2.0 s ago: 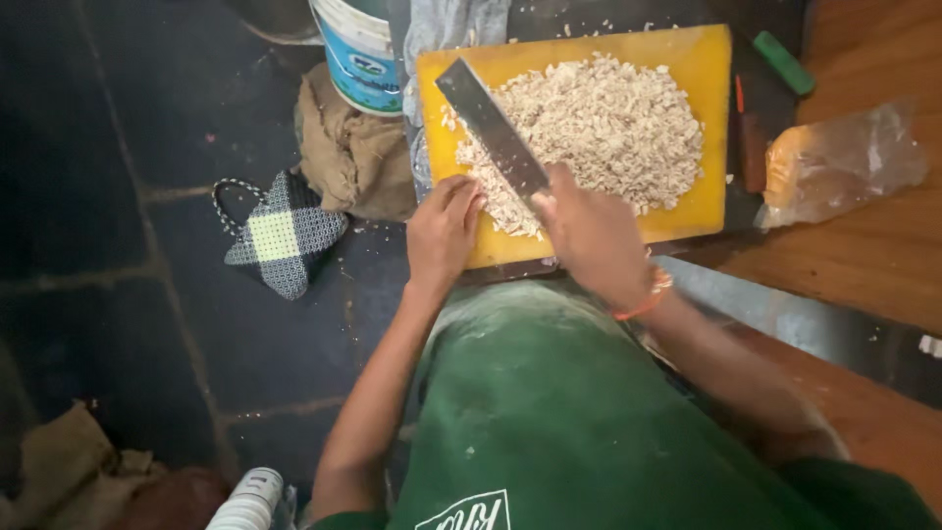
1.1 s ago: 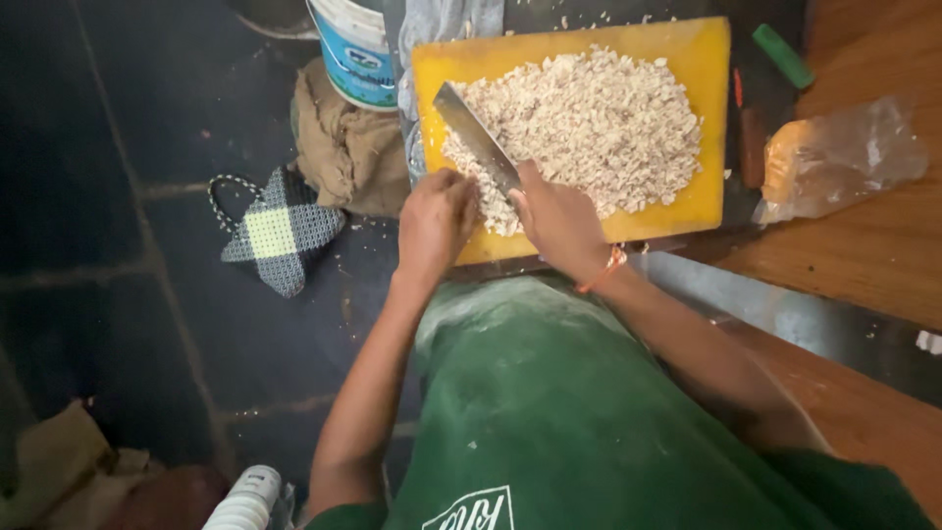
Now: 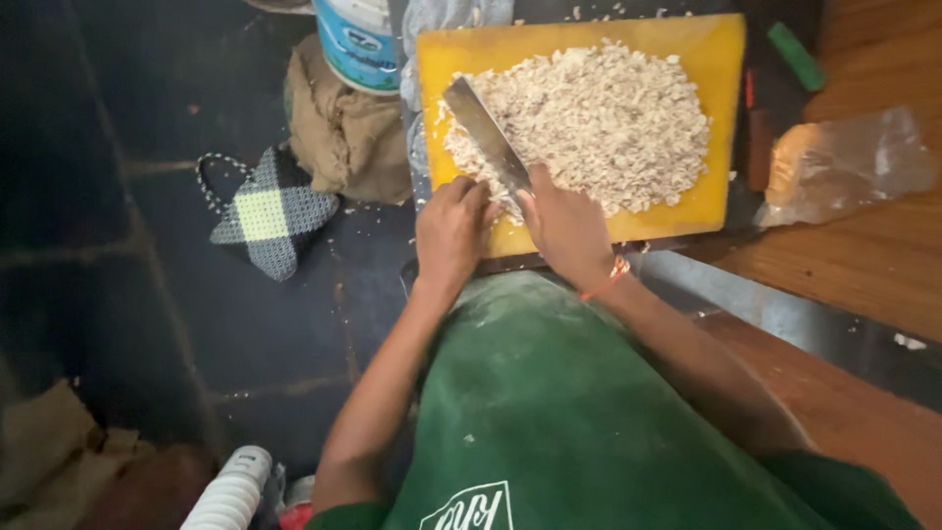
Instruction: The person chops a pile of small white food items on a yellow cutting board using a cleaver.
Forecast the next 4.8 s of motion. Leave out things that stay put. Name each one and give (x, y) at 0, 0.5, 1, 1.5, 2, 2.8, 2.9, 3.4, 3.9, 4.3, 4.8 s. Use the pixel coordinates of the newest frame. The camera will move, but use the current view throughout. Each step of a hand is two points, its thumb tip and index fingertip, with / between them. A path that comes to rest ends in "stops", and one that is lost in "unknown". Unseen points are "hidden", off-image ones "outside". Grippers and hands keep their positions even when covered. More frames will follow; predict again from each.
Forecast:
steel cleaver: (490, 140) (494, 129) (514, 128) (478, 140) (483, 127) (492, 141) (531, 133) (773, 149) (668, 75) (559, 100) (609, 119)
pile of chopped white food: (589, 127) (589, 127) (589, 127) (589, 127) (589, 127) (589, 127) (589, 127) (603, 137) (583, 155) (557, 173) (566, 169)
left hand: (499, 207)/(489, 187) (488, 208)/(483, 193) (488, 205)/(485, 198) (484, 206)/(482, 205) (480, 203)/(480, 197) (452, 179)/(440, 170) (446, 145)/(425, 118) (544, 124)/(515, 60) (562, 96)/(566, 82) (462, 74)/(479, 80) (535, 50)/(536, 7)
right hand: (523, 194)/(539, 175) (526, 183)/(539, 164) (545, 198)/(560, 176) (514, 193)/(526, 169) (513, 183)/(525, 162) (521, 188)/(534, 168) (555, 190)/(565, 161) (757, 197)/(760, 185) (695, 115)/(678, 109) (615, 138)/(610, 120) (672, 183)/(650, 146)

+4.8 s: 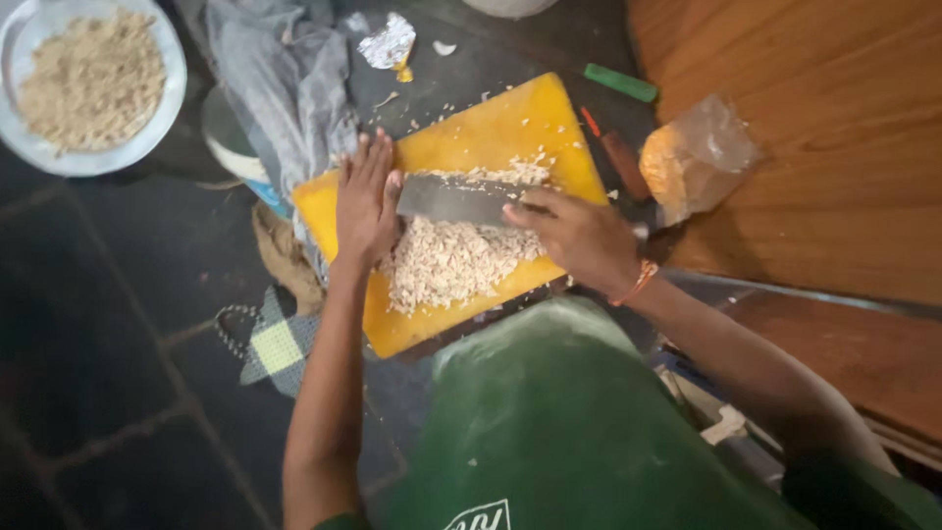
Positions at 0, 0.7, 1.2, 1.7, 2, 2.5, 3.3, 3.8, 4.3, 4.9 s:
steel cleaver: (468, 200) (515, 160) (468, 165) (478, 169) (530, 146) (524, 163) (589, 151) (719, 154) (563, 175) (432, 205)
pile of chopped white food: (459, 247) (474, 224) (448, 224) (443, 212) (437, 220) (472, 213) (489, 214) (417, 246) (417, 246) (424, 234)
left hand: (396, 170)/(390, 135) (405, 193)/(399, 160) (388, 208)/(377, 175) (408, 214)/(356, 207) (369, 228)/(324, 207) (440, 161)/(443, 123) (529, 239)/(527, 206) (617, 228)/(615, 227) (492, 246)/(482, 247) (384, 225)/(340, 203)
right hand: (547, 227)/(508, 208) (571, 195)/(552, 171) (527, 211)/(502, 183) (535, 219)/(507, 188) (589, 206)/(561, 171) (559, 246)/(547, 198) (615, 223)/(609, 172) (741, 227)/(752, 182) (617, 235)/(599, 192) (493, 251)/(465, 217)

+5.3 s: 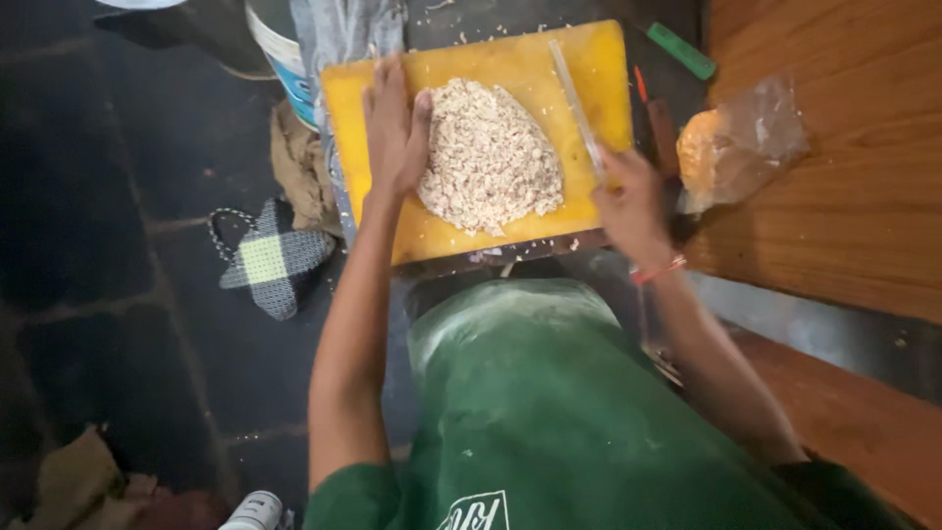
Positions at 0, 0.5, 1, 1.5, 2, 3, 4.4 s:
steel cleaver: (575, 107) (533, 214) (574, 227) (495, 216) (478, 177) (482, 173) (533, 32)
pile of chopped white food: (486, 158) (469, 151) (469, 151) (469, 151) (445, 126) (496, 123) (454, 108)
left hand: (426, 92)/(397, 52) (470, 206)/(466, 155) (539, 286)/(542, 278) (433, 239)/(432, 230) (426, 186)/(375, 146) (504, 130)/(526, 79) (508, 115)/(484, 82)
right hand: (600, 186)/(593, 141) (622, 257)/(582, 230) (613, 206)/(608, 201) (544, 193)/(550, 184) (523, 167)/(544, 137) (527, 155)/(545, 131) (561, 107)/(569, 88)

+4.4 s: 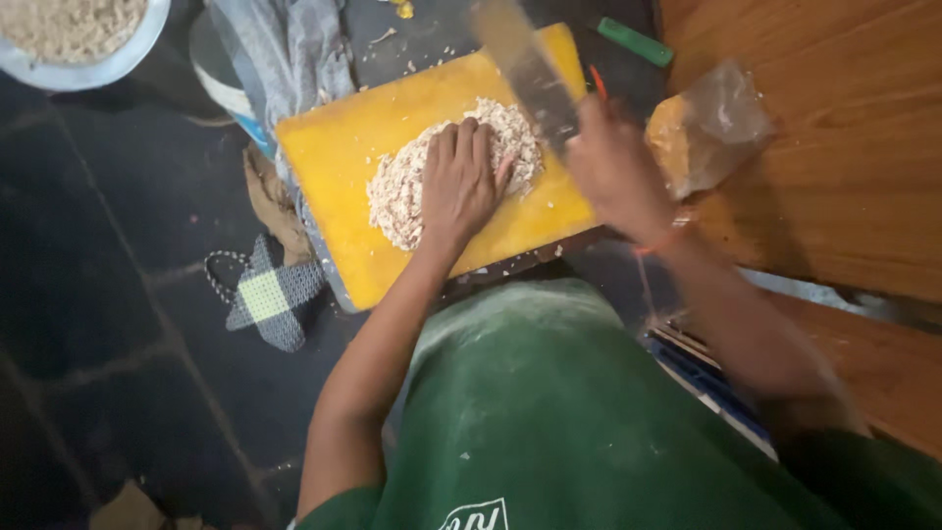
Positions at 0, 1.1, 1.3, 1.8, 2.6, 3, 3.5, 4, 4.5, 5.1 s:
steel cleaver: (530, 77) (505, 74) (492, 64) (510, 71) (509, 86) (509, 80) (510, 57) (468, 104) (482, 83) (464, 106)
left hand: (512, 158)/(483, 128) (513, 152)/(486, 133) (509, 152)/(487, 134) (511, 149)/(486, 132) (511, 158)/(485, 137) (509, 159)/(486, 137) (508, 165)/(492, 145) (496, 165)/(489, 158) (502, 183)/(491, 162) (503, 184)/(495, 172)
right hand: (568, 148)/(574, 127) (543, 128)/(554, 110) (551, 120)/(563, 103) (553, 126)/(565, 110) (551, 128)/(564, 114) (552, 123)/(569, 105) (560, 130)/(568, 118) (517, 149)/(518, 133) (537, 137)/(541, 119) (503, 154)/(508, 128)

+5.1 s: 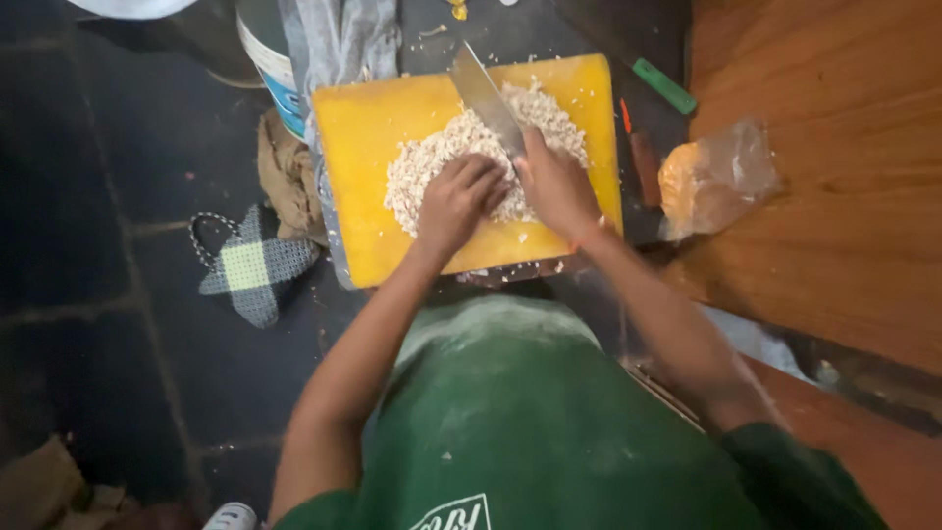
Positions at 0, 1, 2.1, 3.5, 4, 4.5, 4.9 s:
steel cleaver: (490, 103) (521, 100) (522, 107) (469, 127) (463, 117) (451, 142) (455, 152)
left hand: (508, 187)/(504, 173) (499, 193)/(493, 188) (491, 217)/(484, 207) (479, 221)/(471, 210) (467, 221)/(463, 216) stops
right hand: (515, 158)/(526, 135) (556, 169)/(570, 153) (564, 179)/(575, 167) (520, 174)/(519, 143) (522, 185)/(534, 171) (495, 182)/(501, 168) (502, 187)/(509, 172)

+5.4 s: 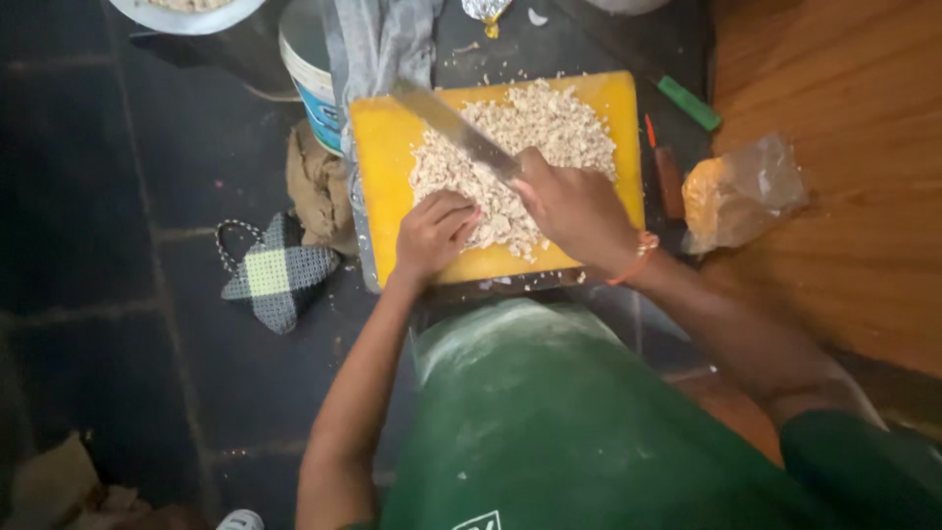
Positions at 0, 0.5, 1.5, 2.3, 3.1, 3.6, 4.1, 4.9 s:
steel cleaver: (459, 132) (458, 166) (450, 154) (442, 171) (471, 176) (461, 183) stops
right hand: (524, 194)/(538, 182) (500, 201)/(504, 192) (512, 229)/(511, 211) (493, 236)/(487, 207) (519, 231)/(528, 214) (513, 236)/(518, 222) (513, 237)/(521, 221) (516, 228)/(521, 207)

